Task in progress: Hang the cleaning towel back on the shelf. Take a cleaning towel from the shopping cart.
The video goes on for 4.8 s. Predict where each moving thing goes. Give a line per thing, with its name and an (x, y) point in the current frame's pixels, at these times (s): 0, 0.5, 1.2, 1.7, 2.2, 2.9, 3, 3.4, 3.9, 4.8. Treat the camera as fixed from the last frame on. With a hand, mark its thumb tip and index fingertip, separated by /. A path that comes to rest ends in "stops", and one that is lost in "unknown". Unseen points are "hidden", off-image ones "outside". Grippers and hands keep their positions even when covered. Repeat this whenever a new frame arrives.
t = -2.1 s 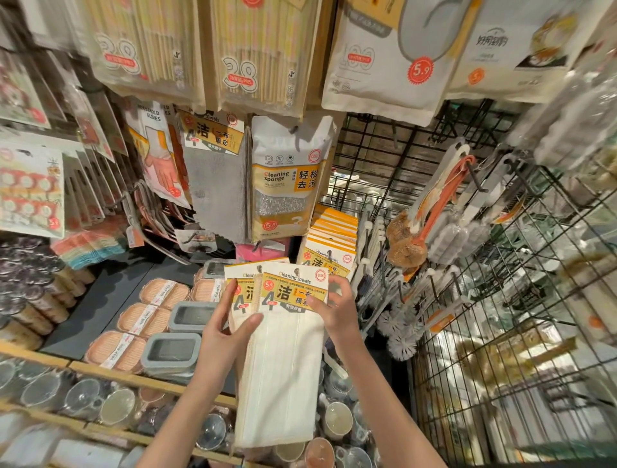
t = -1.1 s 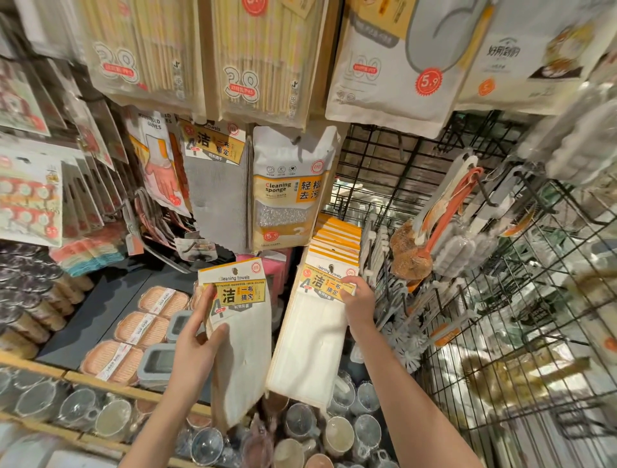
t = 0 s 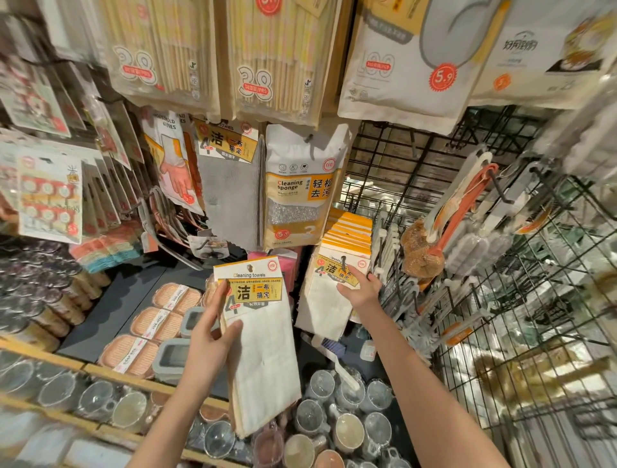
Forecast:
white cleaning towel 4-pack: (330, 291) (345, 264) (345, 264) (345, 264) hidden hidden hidden hidden hidden hidden
white cleaning towel 4-pack: (260, 345) (285, 355) (325, 349) (334, 333) (336, 309) (333, 294) (333, 294) (333, 295) (336, 301) hidden
left hand: (240, 321)/(225, 281) (265, 329)/(255, 287) (309, 328)/(314, 289) (323, 312)/(326, 275) (329, 308)/(330, 270) (333, 297)/(334, 254) (330, 297)/(333, 256) (330, 296)/(333, 269) (284, 328)/(295, 305) unknown
right hand: (340, 285)/(348, 268) (314, 305)/(326, 281) (347, 311)/(347, 294) (361, 298)/(358, 283) (348, 295)/(349, 273) (344, 291)/(354, 263) (344, 291)/(354, 262) (354, 289)/(361, 266) (323, 326)/(322, 308) unknown

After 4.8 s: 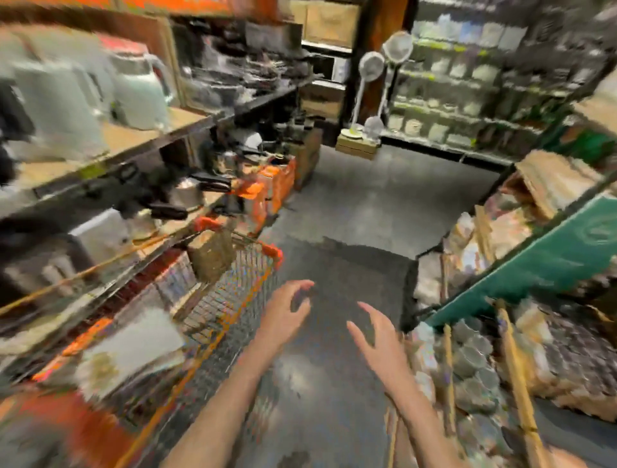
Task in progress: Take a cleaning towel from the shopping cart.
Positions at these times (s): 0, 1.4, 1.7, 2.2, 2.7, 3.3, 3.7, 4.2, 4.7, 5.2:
stack of grey-edged cleaning towels: (133, 357) (133, 357) (143, 350) (148, 352) (151, 351) (150, 348) (150, 347) (153, 349) (153, 350) (147, 346)
left hand: (311, 305)/(313, 294) (107, 370)/(80, 377) (111, 379)/(80, 395) (117, 376)/(73, 393) (123, 373)/(78, 399) (128, 370)/(86, 377) (129, 366)/(82, 394) (129, 370)/(82, 393) (128, 371)/(85, 394) (128, 363)/(78, 377)
right hand: (344, 321)/(356, 304) (102, 340)/(91, 330) (96, 365)/(75, 357) (105, 372)/(74, 368) (111, 369)/(74, 376) (111, 363)/(81, 371) (113, 356)/(95, 355) (111, 359)/(91, 362) (113, 362)/(89, 363) (112, 356)/(93, 353)

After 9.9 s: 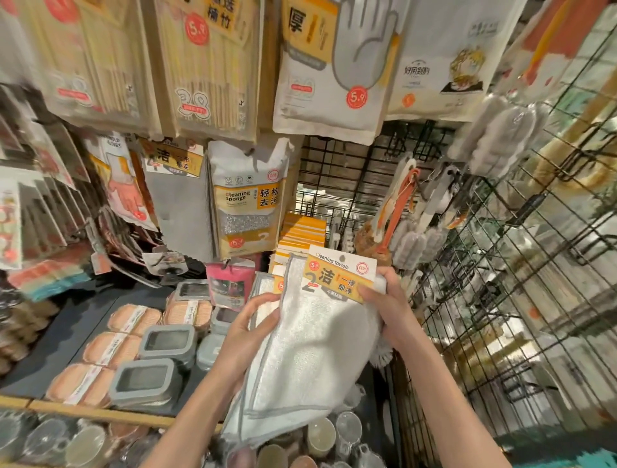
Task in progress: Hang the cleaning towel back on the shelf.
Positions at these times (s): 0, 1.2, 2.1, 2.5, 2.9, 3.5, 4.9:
stack of grey-edged cleaning towels: (270, 386) (281, 326) (279, 310) (282, 317) (284, 323) (278, 339) (271, 332)
grey-edged cleaning towel pack: (313, 338) (334, 225) (329, 192) (342, 173) stops
grey-edged cleaning towel pack: hidden hidden hidden hidden hidden (299, 309) (323, 245)
left hand: (282, 310)/(283, 297) (267, 273)/(266, 258) (255, 276)/(252, 259) (257, 279)/(255, 262) (262, 282)/(259, 264) (267, 282)/(245, 242) (266, 272)/(254, 256)
right hand: (353, 286)/(365, 276) (362, 187)/(373, 176) (349, 180)/(350, 158) (333, 215)/(341, 188) (306, 258)/(312, 230) (324, 263)/(337, 247) (355, 198)/(369, 179)

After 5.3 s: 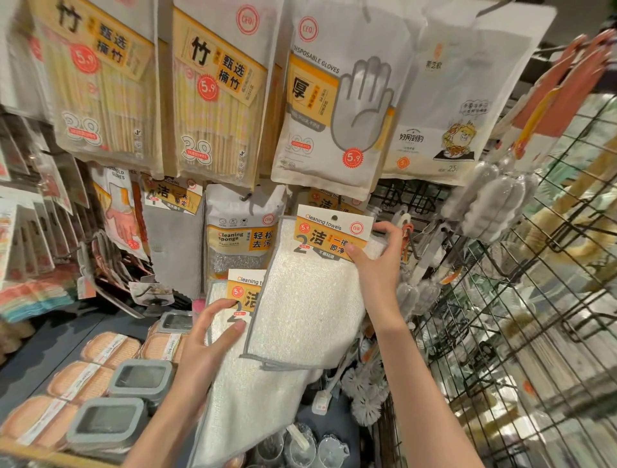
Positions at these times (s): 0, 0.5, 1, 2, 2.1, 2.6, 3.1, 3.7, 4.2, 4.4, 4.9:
stack of grey-edged cleaning towels: (246, 386) (248, 384) (249, 370) (259, 373) (260, 376) (263, 384) (263, 379) (258, 377) (252, 379) (247, 376) (227, 453)
grey-edged cleaning towel pack: (313, 291) (317, 291) (317, 274) (320, 238) stops
grey-edged cleaning towel pack: hidden hidden hidden hidden hidden hidden hidden hidden (255, 367) (255, 366) (274, 347)
left hand: (249, 323)/(240, 296) (251, 321)/(241, 299) (250, 320)/(237, 297) (250, 331)/(238, 305) (251, 333)/(240, 308) (250, 339)/(240, 302) (251, 334)/(222, 282) (245, 326)/(220, 282) (242, 328)/(214, 284) (245, 330)/(220, 286) (227, 314)/(231, 308)
right hand: (351, 245)/(372, 226) (356, 248)/(373, 236) (351, 236)/(350, 224) (314, 279)/(315, 264) (303, 292)/(304, 275) (291, 323)/(310, 301) (297, 312)/(310, 284) (286, 317)/(303, 275) (283, 318)/(301, 298) (290, 313)/(305, 304) (313, 287)/(325, 278)

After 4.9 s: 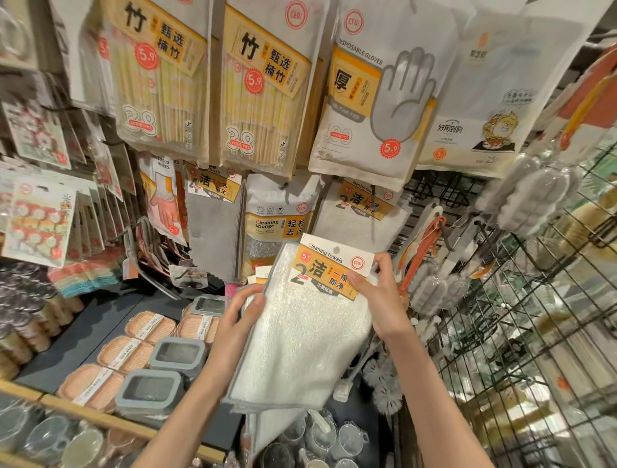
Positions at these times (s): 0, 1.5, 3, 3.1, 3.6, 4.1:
stack of grey-edged cleaning towels: (270, 417) (282, 358) (299, 346) (299, 347) (295, 348) (269, 360)
grey-edged cleaning towel pack: (310, 326) (346, 277) (361, 229) stops
grey-edged cleaning towel pack: hidden hidden hidden hidden (300, 343) (309, 332)
left hand: (268, 294)/(272, 289) (274, 305)/(265, 287) (287, 306)/(274, 285) (288, 306)/(275, 288) (280, 307)/(271, 281) (280, 302)/(265, 269)
right hand: (346, 274)/(359, 265) (387, 231)/(408, 218) (321, 274)/(325, 249) (317, 280)/(323, 252) (315, 298)/(330, 265) (336, 279)/(351, 257)

